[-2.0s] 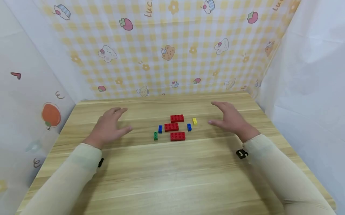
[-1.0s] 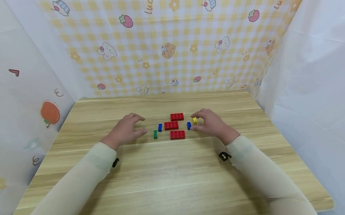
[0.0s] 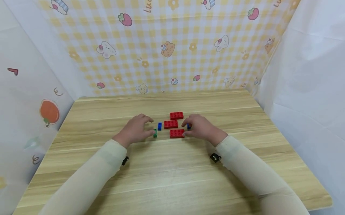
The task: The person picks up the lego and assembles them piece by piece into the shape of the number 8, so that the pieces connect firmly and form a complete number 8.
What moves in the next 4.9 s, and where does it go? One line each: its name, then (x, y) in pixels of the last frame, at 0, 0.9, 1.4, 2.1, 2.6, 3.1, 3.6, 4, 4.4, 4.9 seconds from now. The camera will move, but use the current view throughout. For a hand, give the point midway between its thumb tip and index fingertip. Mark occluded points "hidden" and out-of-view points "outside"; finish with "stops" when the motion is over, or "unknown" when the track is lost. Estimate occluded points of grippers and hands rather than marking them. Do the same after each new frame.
small green lego brick: (155, 133) (155, 132) (155, 131) (160, 128) (166, 129) (169, 129) (171, 129) stops
left hand: (152, 127) (153, 132) (152, 133) (157, 130) (163, 130) (166, 131) (168, 131) (170, 131) stops

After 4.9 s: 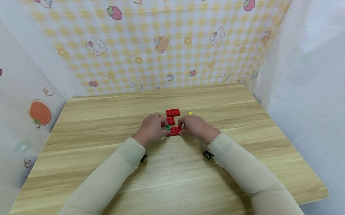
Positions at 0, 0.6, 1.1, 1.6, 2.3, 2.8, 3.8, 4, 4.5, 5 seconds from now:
small yellow lego brick: (190, 113) (190, 113) (190, 113) (190, 113) (190, 113) (191, 114) (192, 116) (191, 115) (188, 118) (183, 123)
right hand: (178, 132) (178, 132) (178, 132) (179, 128) (189, 115) (190, 115) (191, 115) (191, 115) (188, 117) (182, 124)

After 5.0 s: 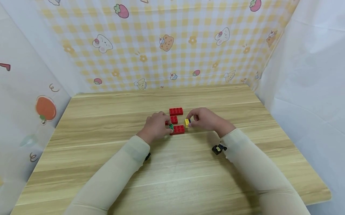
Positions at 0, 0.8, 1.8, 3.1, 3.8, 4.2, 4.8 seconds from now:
left hand: (169, 130) (169, 130) (169, 130) (168, 122) (165, 119) stops

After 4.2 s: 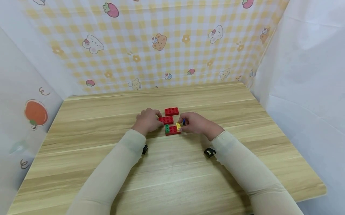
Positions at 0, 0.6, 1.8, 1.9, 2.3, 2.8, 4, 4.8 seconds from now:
large red lego brick: (166, 120) (167, 120) (170, 121) (171, 122) (172, 123) stops
left hand: (160, 121) (160, 122) (164, 124) (165, 125) (165, 126) stops

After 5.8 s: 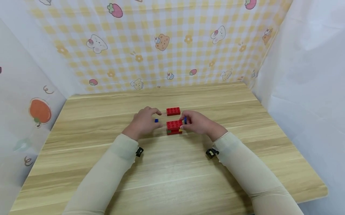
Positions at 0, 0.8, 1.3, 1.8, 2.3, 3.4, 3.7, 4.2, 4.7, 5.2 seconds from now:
small blue lego brick: (156, 121) (156, 121) (156, 122) (157, 121) (160, 120) (167, 121) stops
left hand: (160, 120) (155, 122) (155, 123) (155, 123) (158, 121) (165, 123) (166, 123) stops

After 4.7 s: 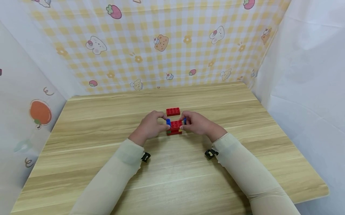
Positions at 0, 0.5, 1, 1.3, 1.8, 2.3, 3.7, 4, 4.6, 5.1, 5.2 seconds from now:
right hand: (178, 125) (178, 125) (178, 125) (178, 125) (178, 124) (183, 114) (183, 118) (183, 118) (180, 121) stops

